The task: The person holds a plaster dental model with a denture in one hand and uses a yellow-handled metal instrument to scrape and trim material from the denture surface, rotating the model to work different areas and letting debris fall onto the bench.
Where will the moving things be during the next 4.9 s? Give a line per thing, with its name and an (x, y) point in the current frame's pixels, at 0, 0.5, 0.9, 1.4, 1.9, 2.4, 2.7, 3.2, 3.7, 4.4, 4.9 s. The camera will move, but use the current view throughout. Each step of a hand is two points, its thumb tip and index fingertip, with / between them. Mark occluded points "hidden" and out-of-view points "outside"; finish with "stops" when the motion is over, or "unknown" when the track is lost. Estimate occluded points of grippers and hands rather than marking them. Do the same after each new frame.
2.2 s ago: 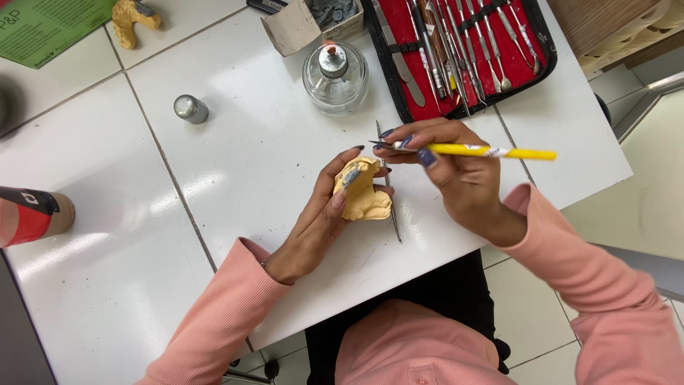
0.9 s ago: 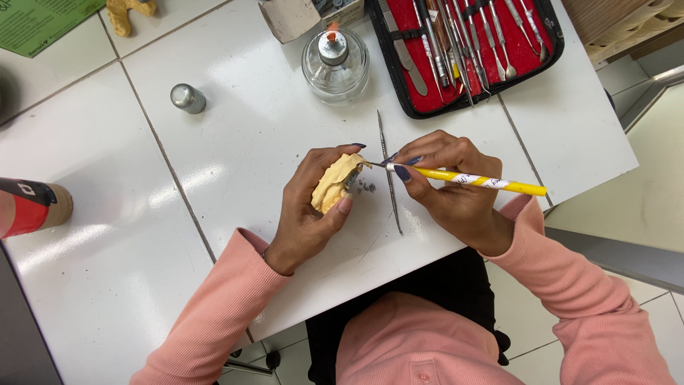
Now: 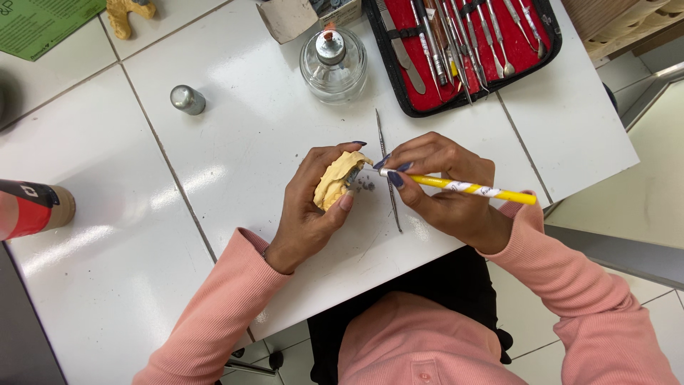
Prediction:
yellow plaster dental model with blue-grey wax: (339, 181) (341, 178) (343, 177) (345, 186) (346, 186) (348, 189) (349, 191) (353, 188) (348, 183) (337, 186) (339, 190)
yellow-handled carving knife: (451, 185) (460, 193) (450, 194) (457, 190) (456, 183) (450, 163) (446, 156) (463, 156) (485, 144) (443, 205) (437, 221)
left hand: (353, 195)/(356, 154) (364, 197)/(353, 142) (363, 192)/(358, 142) (354, 195)/(365, 159) (360, 198)/(369, 158) (364, 197)/(368, 160) (367, 197)/(370, 156) (368, 201)/(370, 154) (378, 216)/(353, 147) (372, 211)/(339, 145) (376, 220)/(349, 149)
right hand: (392, 182)/(413, 171) (395, 183)/(417, 174) (393, 186)/(413, 179) (404, 191)/(414, 177) (404, 188)/(414, 173) (405, 179)/(414, 166) (405, 173)/(414, 163) (418, 176)/(425, 165) (441, 157)/(445, 141) (387, 210)/(393, 203) (385, 212)/(390, 216)

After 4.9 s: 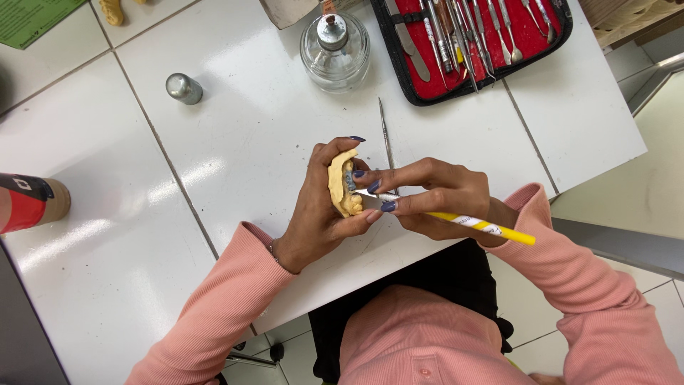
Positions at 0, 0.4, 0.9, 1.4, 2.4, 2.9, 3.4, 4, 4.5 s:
yellow plaster dental model with blue-grey wax: (344, 184) (345, 188) (349, 189) (347, 185) (340, 168) (350, 166) (340, 177) (345, 181) (347, 186)
yellow-handled carving knife: (445, 215) (441, 223) (442, 228) (453, 192) (455, 177) (456, 170) (449, 208) (449, 195) (433, 220)
left hand: (382, 214)/(354, 141) (378, 216)/(356, 148) (379, 217)/(360, 152) (375, 221)/(361, 145) (312, 142)/(348, 120) (370, 212)/(355, 120) (373, 205)/(354, 134) (373, 212)/(362, 138) (374, 220)/(366, 149)
right hand: (392, 206)/(397, 209) (387, 209)/(393, 208) (388, 211)/(397, 211) (394, 199)/(404, 186) (401, 175)/(415, 159) (413, 179)/(418, 159) (399, 210)/(409, 199) (403, 209)/(406, 190) (393, 217)/(400, 212)

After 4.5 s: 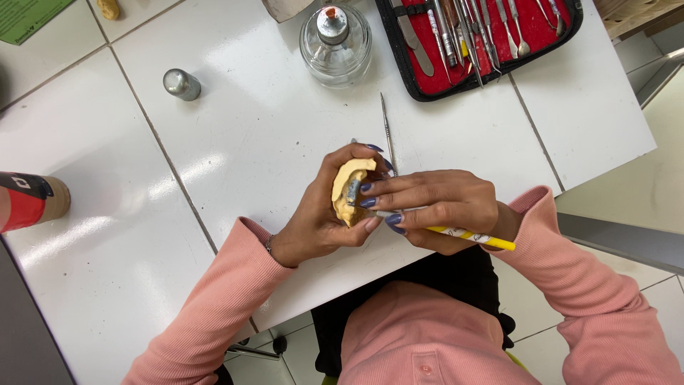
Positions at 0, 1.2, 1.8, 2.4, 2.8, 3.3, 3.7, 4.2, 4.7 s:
yellow plaster dental model with blue-grey wax: (351, 191) (369, 195) (369, 195) (373, 190) (376, 196) (374, 197) (372, 185) (373, 193) (374, 197)
yellow-handled carving knife: (438, 228) (451, 235) (450, 234) (457, 215) (462, 211) (460, 228) (453, 258) (452, 264) (449, 258)
left hand: (379, 226)/(370, 153) (376, 233)/(388, 157) (370, 229)/(389, 156) (382, 229)/(390, 151) (375, 239)/(395, 157) (366, 237)/(393, 160) (373, 219)/(390, 145) (362, 220)/(392, 154) (353, 226)/(398, 157)
right hand: (398, 223)/(404, 219) (406, 230)/(413, 225) (407, 223)/(412, 220) (414, 218)/(414, 211) (421, 222)/(424, 214) (414, 227)/(422, 222) (399, 222)/(401, 217) (397, 229)/(402, 223) (400, 232)/(407, 227)

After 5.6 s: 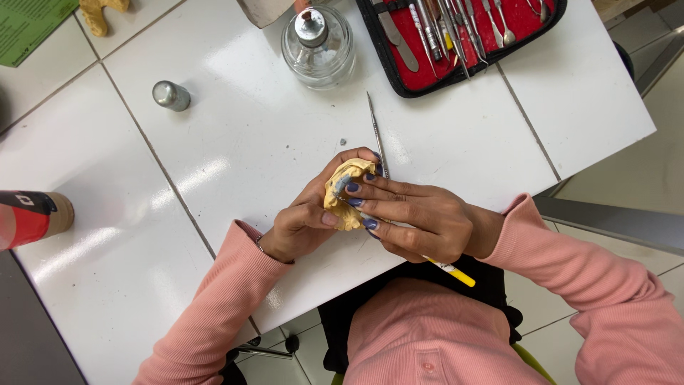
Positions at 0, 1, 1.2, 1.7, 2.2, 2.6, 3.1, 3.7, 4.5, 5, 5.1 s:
yellow plaster dental model with blue-grey wax: (347, 194) (348, 191) (330, 180) (320, 176) (322, 170) (321, 168) (324, 157) (316, 159) (321, 168) (322, 180) (322, 180)
yellow-handled carving knife: (419, 251) (418, 245) (442, 218) (439, 135) (430, 57) (432, 83) (457, 94) (428, 133) (425, 158) (418, 157) (417, 155)
left hand: (326, 226)/(372, 155) (334, 212)/(369, 150) (332, 200)/(334, 135) (361, 202)/(312, 142) (356, 200)/(319, 129) (353, 196)/(318, 127) (352, 187)/(320, 114) (352, 188)/(308, 112) (359, 202)/(323, 124) (354, 208)/(324, 137) (354, 207)/(326, 141)
right hand: (374, 226)/(379, 223) (370, 225)/(371, 219) (392, 206)/(390, 189) (384, 145)/(363, 130) (380, 114)/(372, 102) (367, 123)/(368, 104) (371, 133)/(369, 109) (358, 167)/(357, 148) (360, 183)/(361, 167) (364, 184)/(363, 173) (363, 182)/(364, 174)

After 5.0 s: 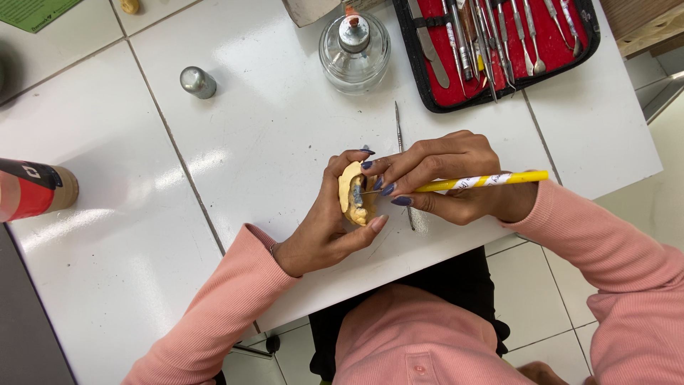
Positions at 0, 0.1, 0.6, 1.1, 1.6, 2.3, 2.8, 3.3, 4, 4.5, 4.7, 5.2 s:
yellow plaster dental model with blue-grey wax: (355, 192) (355, 193) (355, 193) (357, 194) (356, 193) (359, 183) (365, 168) (360, 176) (363, 173) (362, 174) (363, 174) (359, 158)
yellow-handled carving knife: (457, 184) (456, 182) (451, 162) (460, 155) (454, 155) (464, 150) (485, 122) (471, 151) (465, 145) (463, 143) (462, 141) (463, 131)
left hand: (382, 223)/(362, 152) (382, 222)/(363, 156) (382, 216)/(362, 154) (380, 217)/(364, 155) (383, 212)/(358, 152) (385, 202)/(365, 140) (394, 190)/(367, 116) (378, 181)/(371, 132) (377, 178)/(373, 132) (376, 179)/(372, 134) (377, 179)/(373, 133) (395, 175)/(359, 116)
right hand: (399, 203)/(402, 193) (399, 201)/(403, 194) (398, 195)/(401, 187) (407, 191)/(408, 185) (401, 193)/(403, 185) (406, 188)/(409, 179) (426, 155)/(423, 149) (410, 176)/(406, 165) (408, 177)/(406, 166) (407, 175)/(404, 167) (410, 174)/(405, 167) (404, 161)/(404, 156)

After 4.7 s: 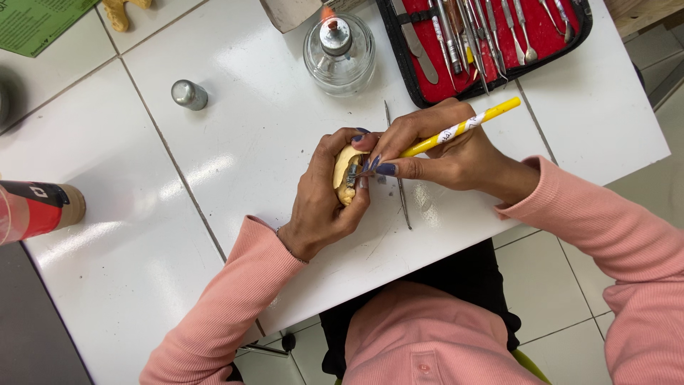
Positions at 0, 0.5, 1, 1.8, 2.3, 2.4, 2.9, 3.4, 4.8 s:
yellow plaster dental model with blue-grey wax: (347, 175) (343, 159) (340, 167) stops
yellow-handled carving knife: (441, 137) (441, 128) (453, 142) (463, 143) (482, 108) (485, 95) (465, 158) (458, 175) (459, 182)
left hand: (363, 179)/(354, 134) (381, 174)/(339, 117) (387, 183)/(343, 129) (389, 186)/(342, 129) (380, 180)/(342, 130) (382, 177)/(343, 130) (383, 178)/(338, 132) (378, 178)/(339, 134) (377, 179)/(338, 138)
right hand: (391, 174)/(386, 167) (384, 161)/(384, 155) (390, 172)/(392, 163) (396, 179)/(398, 164) (421, 155)/(423, 135) (425, 152)/(424, 134) (391, 180)/(391, 167) (387, 185)/(393, 178) (391, 186)/(396, 182)

